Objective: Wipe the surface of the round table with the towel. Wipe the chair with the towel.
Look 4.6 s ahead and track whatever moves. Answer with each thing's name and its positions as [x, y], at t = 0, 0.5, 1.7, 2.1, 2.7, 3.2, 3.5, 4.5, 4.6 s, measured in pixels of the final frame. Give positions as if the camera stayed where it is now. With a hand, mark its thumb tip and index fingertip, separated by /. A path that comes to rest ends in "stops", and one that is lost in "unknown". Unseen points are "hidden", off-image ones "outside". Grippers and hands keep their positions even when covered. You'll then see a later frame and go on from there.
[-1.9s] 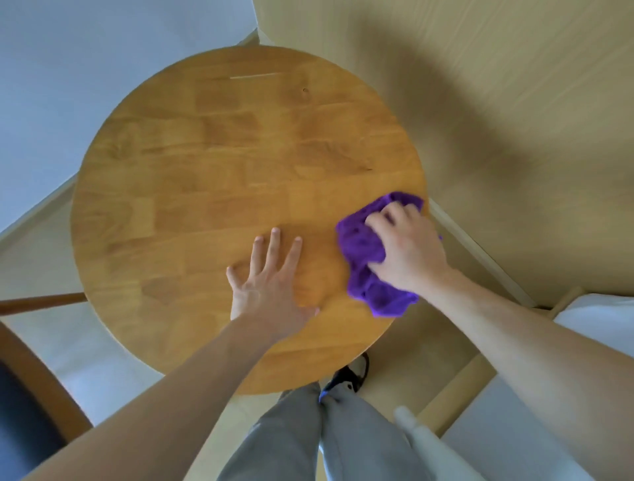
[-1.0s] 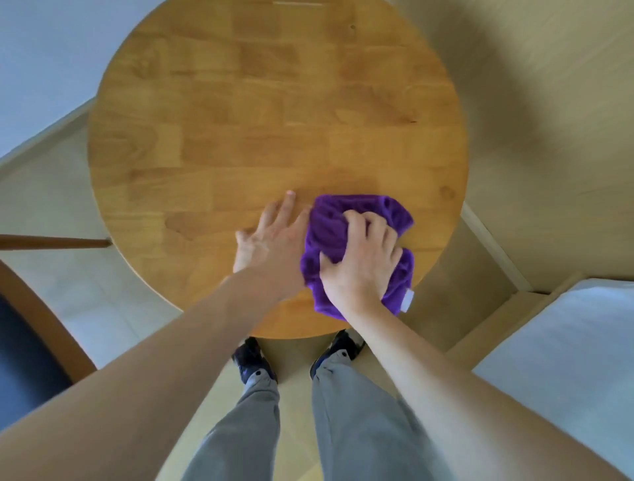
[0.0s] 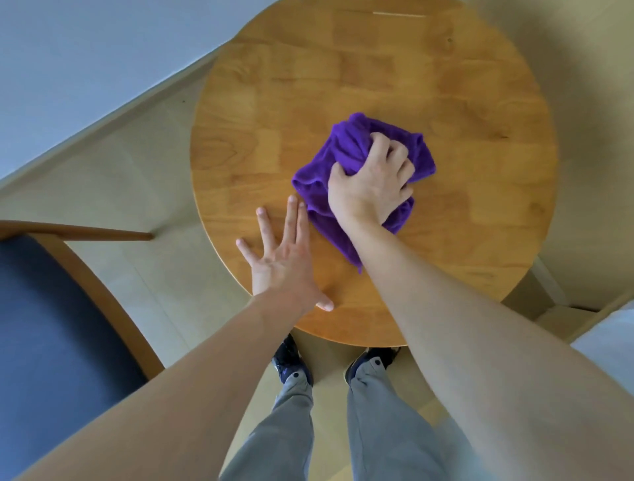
purple towel: [361, 181] [391, 311] [292, 277] [344, 340] outside hidden hidden hidden hidden
left hand: [334, 308]/[298, 203] [335, 308]/[301, 203] [254, 291]/[233, 250] [332, 372]/[321, 370] outside unknown
right hand: [336, 167]/[367, 143] [371, 341]/[376, 302] [268, 298]/[278, 251] [332, 376]/[342, 336] outside/[381, 458] outside unknown

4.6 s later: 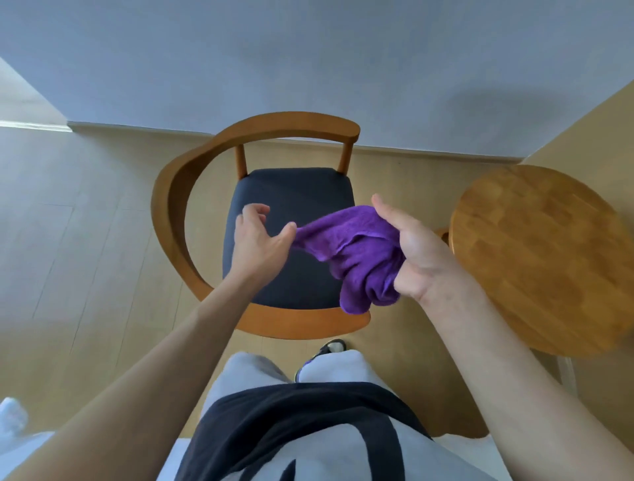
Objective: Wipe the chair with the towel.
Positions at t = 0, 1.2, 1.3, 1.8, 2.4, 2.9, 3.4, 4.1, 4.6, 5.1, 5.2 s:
purple towel: [359, 253] [284, 287] [280, 290] [325, 241] [370, 298] [393, 331] [355, 313] [326, 328] [361, 314] [352, 322] [347, 317]
left hand: [291, 220]/[269, 207] [229, 226]/[236, 232] [225, 236]/[232, 243] [247, 192]/[260, 195] [372, 258]/[386, 260] [316, 297]/[335, 299] [314, 306]/[303, 309] [301, 297]/[289, 312] stops
right hand: [363, 204]/[355, 222] [320, 314]/[365, 306] [321, 355]/[360, 309] [412, 275]/[409, 279] [399, 255]/[381, 260] [421, 315]/[417, 318] [328, 313]/[335, 310] [303, 330]/[313, 323] [350, 298]/[361, 298] [364, 292]/[364, 297] [361, 289]/[361, 297]

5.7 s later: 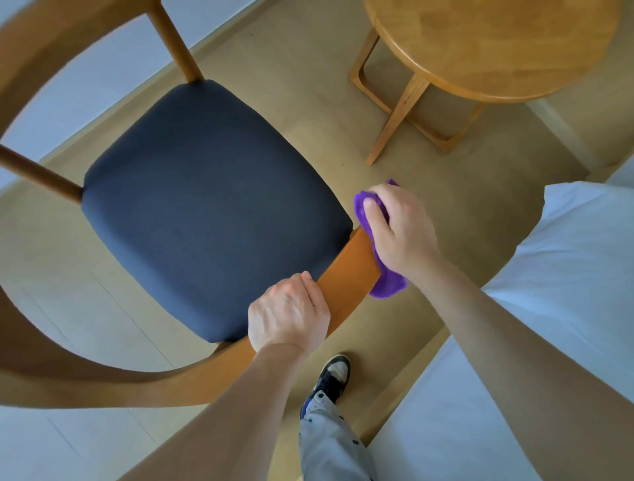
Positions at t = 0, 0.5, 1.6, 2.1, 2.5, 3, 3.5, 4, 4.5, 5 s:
purple towel: [380, 238] [373, 246] [362, 254] [367, 240] [366, 232] [363, 236] [366, 236] [359, 247] [357, 252] [343, 270]
left hand: [301, 271]/[305, 306] [301, 270]/[305, 303] [300, 269]/[304, 305] [300, 268]/[306, 307] [299, 271]/[303, 307] [300, 270]/[304, 304] [301, 271]/[305, 307] [300, 271]/[305, 306] [299, 272]/[304, 306] [208, 329]/[212, 362]
right hand: [370, 198]/[365, 195] [369, 249]/[359, 231] [342, 275]/[344, 241] [354, 222]/[359, 211] [365, 202]/[367, 214] [358, 257]/[351, 240] [358, 268]/[344, 241] [340, 270]/[333, 251] [351, 210]/[371, 229] [316, 274]/[317, 263]

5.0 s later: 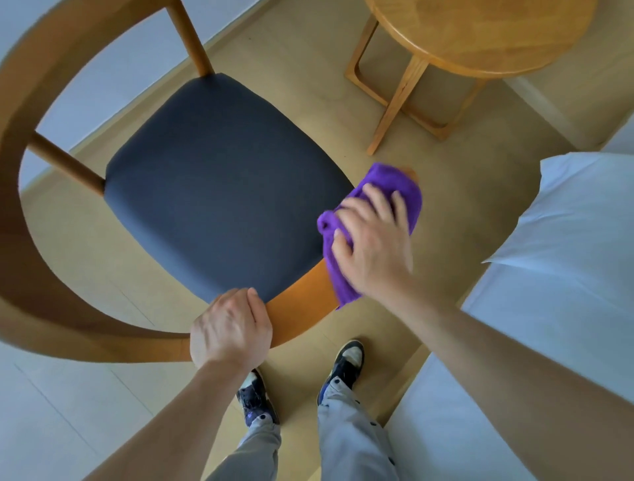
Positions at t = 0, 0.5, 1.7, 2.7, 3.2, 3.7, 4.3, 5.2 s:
purple towel: [367, 228] [382, 208] [365, 230] [331, 273] [326, 274] [294, 312] [285, 306] [280, 315]
left hand: [244, 290]/[250, 319] [245, 291]/[251, 318] [247, 287]/[255, 315] [249, 287]/[252, 317] [171, 293]/[155, 316] [170, 293]/[150, 327] [173, 292]/[157, 322] [170, 294]/[160, 318]
right hand: [342, 232]/[341, 226] [365, 200]/[374, 201] [356, 234]/[347, 202] [310, 280]/[311, 250] [310, 284]/[309, 264] [276, 313]/[283, 288] [262, 325]/[265, 296] [260, 313]/[275, 306]

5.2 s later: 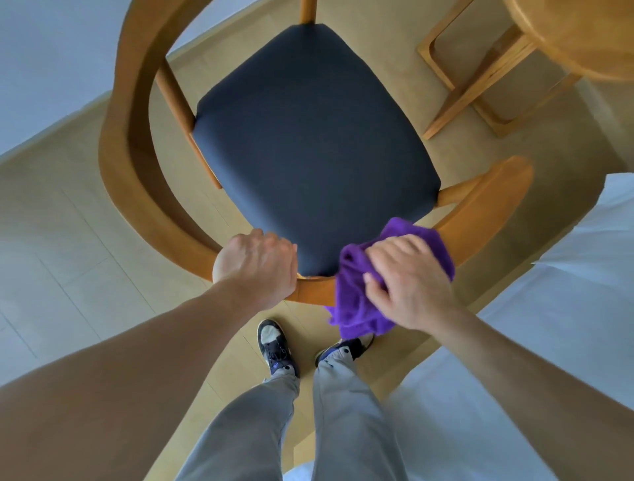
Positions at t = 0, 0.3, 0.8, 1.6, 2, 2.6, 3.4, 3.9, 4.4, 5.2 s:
purple towel: [386, 276] [410, 258] [346, 280] [363, 272] [305, 279] [356, 273] [329, 276] [337, 276] [234, 281] [224, 260]
left hand: [293, 238]/[277, 259] [292, 240]/[278, 261] [296, 247]/[279, 264] [265, 245]/[251, 249] [200, 208]/[185, 219] [189, 211]/[178, 219] [190, 211]/[179, 219] [190, 211]/[174, 218] [188, 212]/[177, 216] [137, 246]/[152, 208]
right hand: [370, 270]/[379, 267] [395, 250]/[400, 252] [305, 268]/[313, 276] [339, 265]/[346, 276] [281, 257]/[281, 271] [339, 268]/[347, 270] [311, 267]/[317, 273] [334, 276]/[347, 278] [257, 270]/[273, 273] [230, 289]/[239, 249]

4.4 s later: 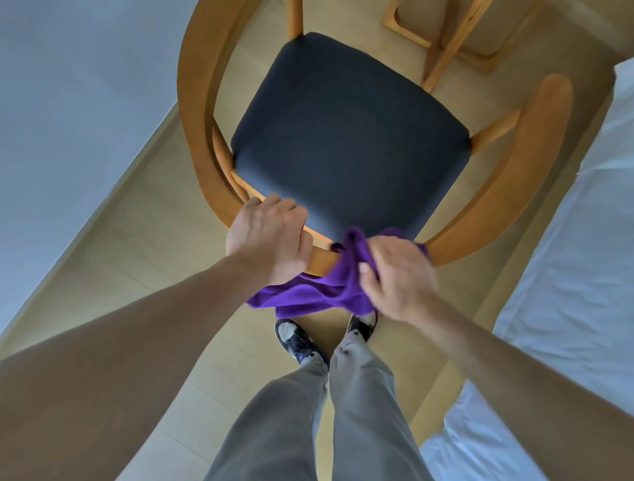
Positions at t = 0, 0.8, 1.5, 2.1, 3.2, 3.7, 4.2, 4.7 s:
purple towel: [347, 276] [332, 262] [226, 208] [263, 234] [226, 179] [256, 221] [211, 138] [218, 162]
left hand: [303, 227]/[289, 235] [273, 270]/[270, 235] [261, 205]/[202, 205] [296, 242]/[256, 246] [230, 172]/[204, 171] [275, 216]/[235, 225] [214, 141]/[186, 135] [216, 153]/[181, 145]
right hand: [366, 258]/[375, 258] [347, 284]/[340, 247] [286, 205]/[274, 211] [325, 232]/[316, 237] [319, 228]/[314, 246] [323, 233]/[317, 250] stops

